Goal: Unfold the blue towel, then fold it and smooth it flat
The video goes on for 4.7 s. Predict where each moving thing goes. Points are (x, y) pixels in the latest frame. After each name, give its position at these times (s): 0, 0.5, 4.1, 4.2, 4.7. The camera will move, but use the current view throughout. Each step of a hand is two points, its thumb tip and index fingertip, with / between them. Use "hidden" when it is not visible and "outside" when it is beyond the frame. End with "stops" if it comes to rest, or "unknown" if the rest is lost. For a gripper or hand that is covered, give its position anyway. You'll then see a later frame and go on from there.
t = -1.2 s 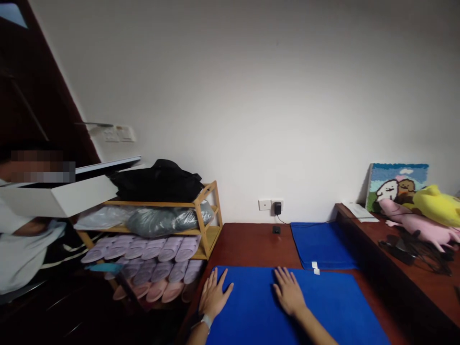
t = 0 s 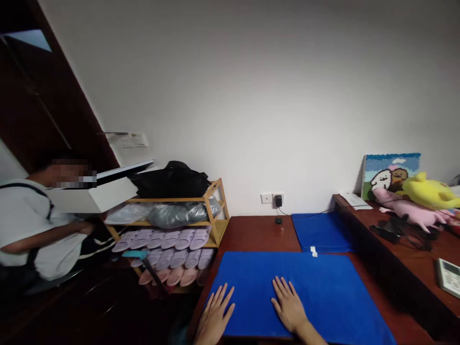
blue towel: (291, 292) (291, 292) (254, 284) (260, 281) (308, 303)
left hand: (232, 305)/(233, 287) (234, 303)/(232, 285) (216, 296)/(213, 300) (220, 287)/(218, 290) (240, 256)/(235, 251)
right hand: (272, 297)/(274, 280) (356, 302)/(357, 286) (272, 243)/(269, 247) (289, 238)/(285, 240) (349, 245)/(336, 240)

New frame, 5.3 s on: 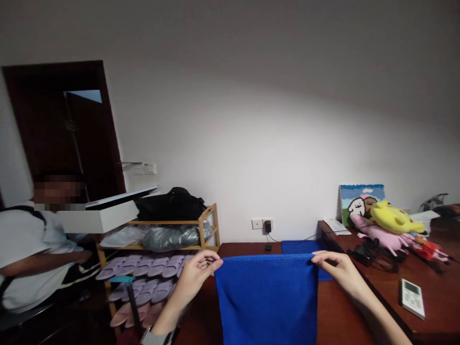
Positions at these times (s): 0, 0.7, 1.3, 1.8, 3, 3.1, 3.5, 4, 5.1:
blue towel: (267, 303) (275, 318) (259, 313) (257, 317) stops
left hand: (222, 261)/(218, 261) (221, 294)/(218, 298) (220, 300)/(219, 308) outside (254, 310)/(255, 293) (267, 303)/(268, 288) (266, 290)/(264, 279) (241, 288)/(236, 278) (241, 291)/(237, 280)
right hand: (316, 260)/(312, 262) (331, 288)/(325, 282) (265, 267)/(261, 265) (274, 317)/(276, 301) (280, 292)/(286, 282) stops

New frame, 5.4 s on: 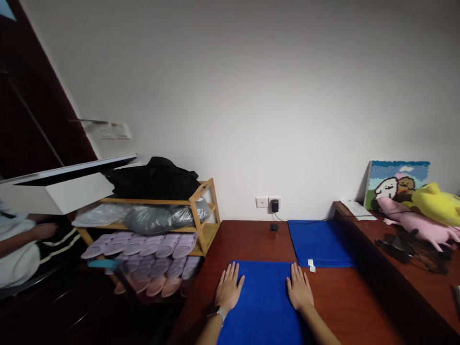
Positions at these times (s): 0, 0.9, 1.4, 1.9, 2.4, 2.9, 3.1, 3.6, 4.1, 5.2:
left hand: (243, 276)/(238, 264) (245, 273)/(239, 261) (242, 272)/(235, 260) (287, 311)/(285, 289) (239, 322)/(230, 300) (257, 321)/(254, 297) (294, 335)/(292, 307) (228, 333)/(221, 308) (229, 332)/(223, 307) (242, 308)/(233, 289)
right hand: (288, 277)/(293, 264) (288, 277)/(292, 265) (290, 289)/(294, 274) (291, 295)/(295, 279) (291, 305)/(296, 288) (293, 337)/(297, 312) (294, 340)/(296, 315) (294, 339)/(298, 315) (290, 304)/(294, 286) (286, 277)/(290, 264)

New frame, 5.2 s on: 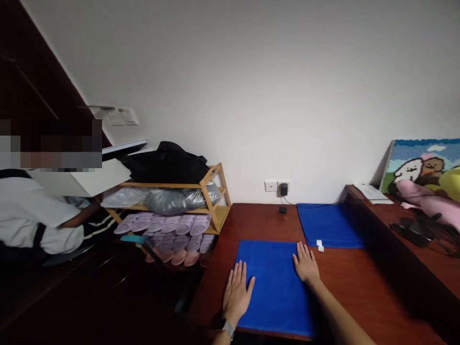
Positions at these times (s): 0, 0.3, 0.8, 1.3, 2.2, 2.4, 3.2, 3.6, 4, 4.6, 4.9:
stack of folded blue towels: (329, 225) (329, 225) (329, 225) (329, 225) (325, 238) (325, 239) (326, 237) (328, 240) (328, 242) (329, 247) (329, 247)
left hand: (254, 278)/(245, 263) (260, 271)/(251, 255) (267, 253)/(261, 242) (241, 255)/(235, 243) (299, 259)/(300, 255) (307, 258)/(309, 256) (305, 251)/(307, 256) (306, 260)/(307, 264) (309, 268)/(309, 269) (240, 294)/(240, 275) (239, 299)/(240, 278)
right hand: (294, 254)/(298, 243) (295, 254)/(298, 243) (295, 252)/(298, 241) (310, 246)/(311, 236) (362, 260)/(360, 253) (371, 257)/(370, 257) (366, 249)/(367, 255) (376, 256)/(375, 263) (374, 262)/(376, 264) (280, 277)/(278, 262) (271, 269)/(275, 256)

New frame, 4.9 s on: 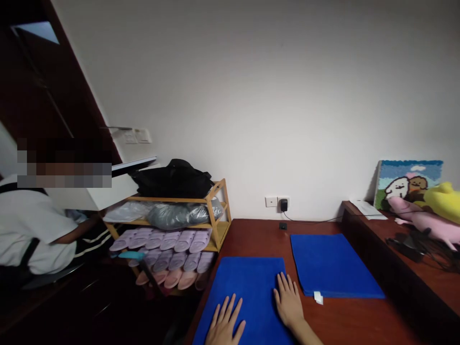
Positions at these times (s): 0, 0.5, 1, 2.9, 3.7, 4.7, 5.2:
blue towel: (249, 299) (249, 299) (249, 299) outside (338, 231) (329, 259) (327, 274)
left hand: (242, 320)/(243, 297) (267, 284)/(267, 268) (231, 270)/(226, 259) outside (305, 239)/(306, 238) (320, 286)/(320, 270) (296, 290)/(292, 281)
right hand: (274, 287)/(277, 272) (275, 274)/(281, 262) (274, 273)/(280, 261) outside (381, 238)/(373, 235) (351, 279)/(349, 266) (370, 300)/(370, 292)

